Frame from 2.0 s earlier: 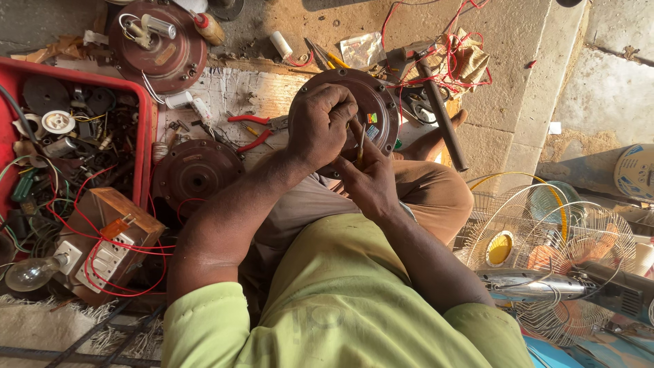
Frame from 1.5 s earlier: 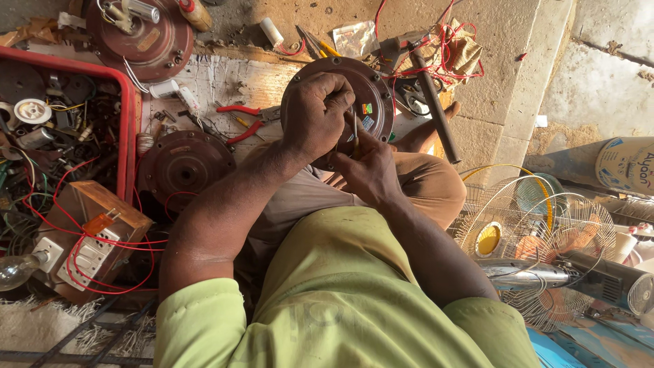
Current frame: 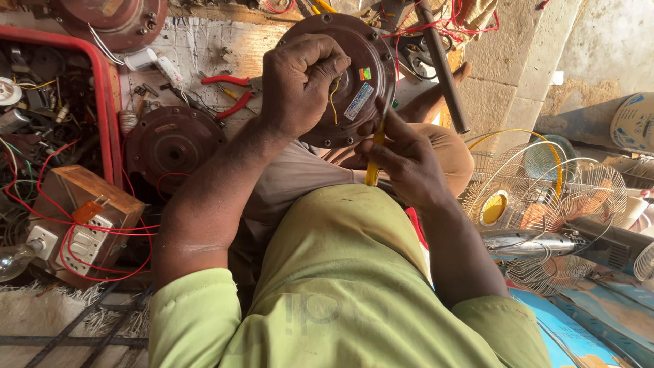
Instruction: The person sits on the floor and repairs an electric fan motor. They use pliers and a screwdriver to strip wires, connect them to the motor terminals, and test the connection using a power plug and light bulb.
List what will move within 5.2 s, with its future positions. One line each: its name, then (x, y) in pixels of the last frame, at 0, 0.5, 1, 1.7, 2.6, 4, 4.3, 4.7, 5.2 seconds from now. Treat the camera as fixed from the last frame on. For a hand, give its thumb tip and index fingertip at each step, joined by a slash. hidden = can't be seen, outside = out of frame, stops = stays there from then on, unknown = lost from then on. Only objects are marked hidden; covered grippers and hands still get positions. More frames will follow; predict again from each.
dark brown fan motor with stickers: (335, 80) (340, 78) (341, 76) (341, 77) (339, 78) (326, 99) (328, 104) (323, 98) (330, 88)
yellow-handled tester screwdriver: (378, 141) (364, 115) (345, 123) (351, 118) (341, 121) (368, 93) stops
left hand: (346, 56)/(344, 67) (347, 56)/(347, 63) (347, 56)/(348, 65) (343, 53)/(346, 62) (348, 58)/(348, 65) (330, 81)/(338, 75) (329, 79)/(332, 75) (329, 76)/(329, 68) (287, 30)/(291, 17)
right hand: (364, 140)/(373, 99) (368, 128)/(366, 108) (358, 135)/(353, 116) (356, 136)/(356, 107) (344, 136)/(342, 107) (324, 84)/(330, 80) (322, 86)/(327, 82) (327, 108)/(340, 90) (344, 96)/(348, 95)

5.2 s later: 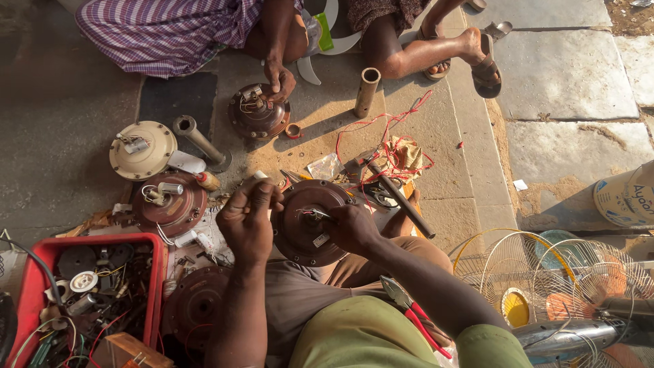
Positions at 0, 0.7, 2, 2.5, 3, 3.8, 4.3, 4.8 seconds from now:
dark brown fan motor with stickers: (315, 223) (320, 228) (318, 228) (317, 214) (319, 213) (323, 211) (332, 220) (328, 218)
yellow-handled tester screwdriver: (340, 221) (346, 221) (355, 225) (354, 209) (362, 228) (360, 220) (374, 219) (367, 216)
left hand: (273, 192)/(276, 185) (325, 225)/(324, 217) (323, 216)/(319, 213) (325, 207)/(322, 200) (323, 204)/(321, 201) (334, 199)/(328, 193) (341, 206)/(335, 199) (337, 203)/(333, 199)
right hand: (326, 226)/(329, 225) (330, 227)/(337, 226) (337, 211)/(336, 207) (335, 196)/(335, 185) (340, 219)/(337, 215) (336, 206)/(334, 204) (350, 209)/(345, 207) (342, 211)/(342, 207)

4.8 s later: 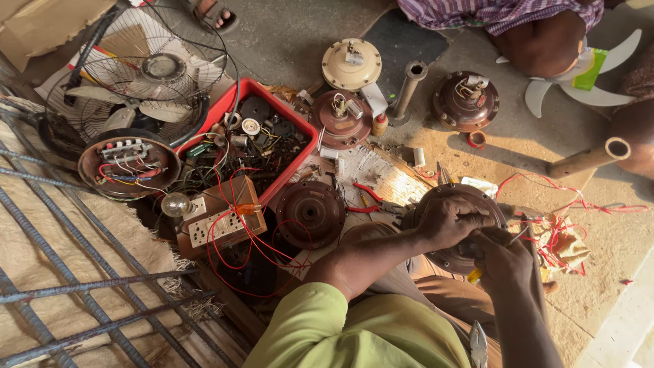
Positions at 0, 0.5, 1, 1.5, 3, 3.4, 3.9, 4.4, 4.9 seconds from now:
dark brown fan motor with stickers: (459, 228) (454, 222) (450, 225) (458, 235) (458, 232) (456, 231) (454, 235) (454, 235) (447, 234)
yellow-handled tester screwdriver: (495, 257) (486, 254) (487, 253) hidden (486, 261) (484, 258) (490, 241) (511, 270) (503, 262)
left hand: (488, 223)/(483, 217) (482, 220)/(477, 214) (480, 217)/(478, 210) (474, 230)/(477, 227) (481, 223)/(475, 225) (479, 220)/(473, 221) (489, 226)/(482, 229) (448, 209)/(423, 194) (433, 223)/(402, 201)
right hand: (475, 233)/(475, 230) (472, 229)/(475, 226) (472, 231)/(475, 223) (473, 248)/(473, 239) (466, 235)/(468, 235) (461, 236)/(465, 236) (461, 232)/(470, 227) (500, 241)/(496, 247) (489, 230)/(491, 252)

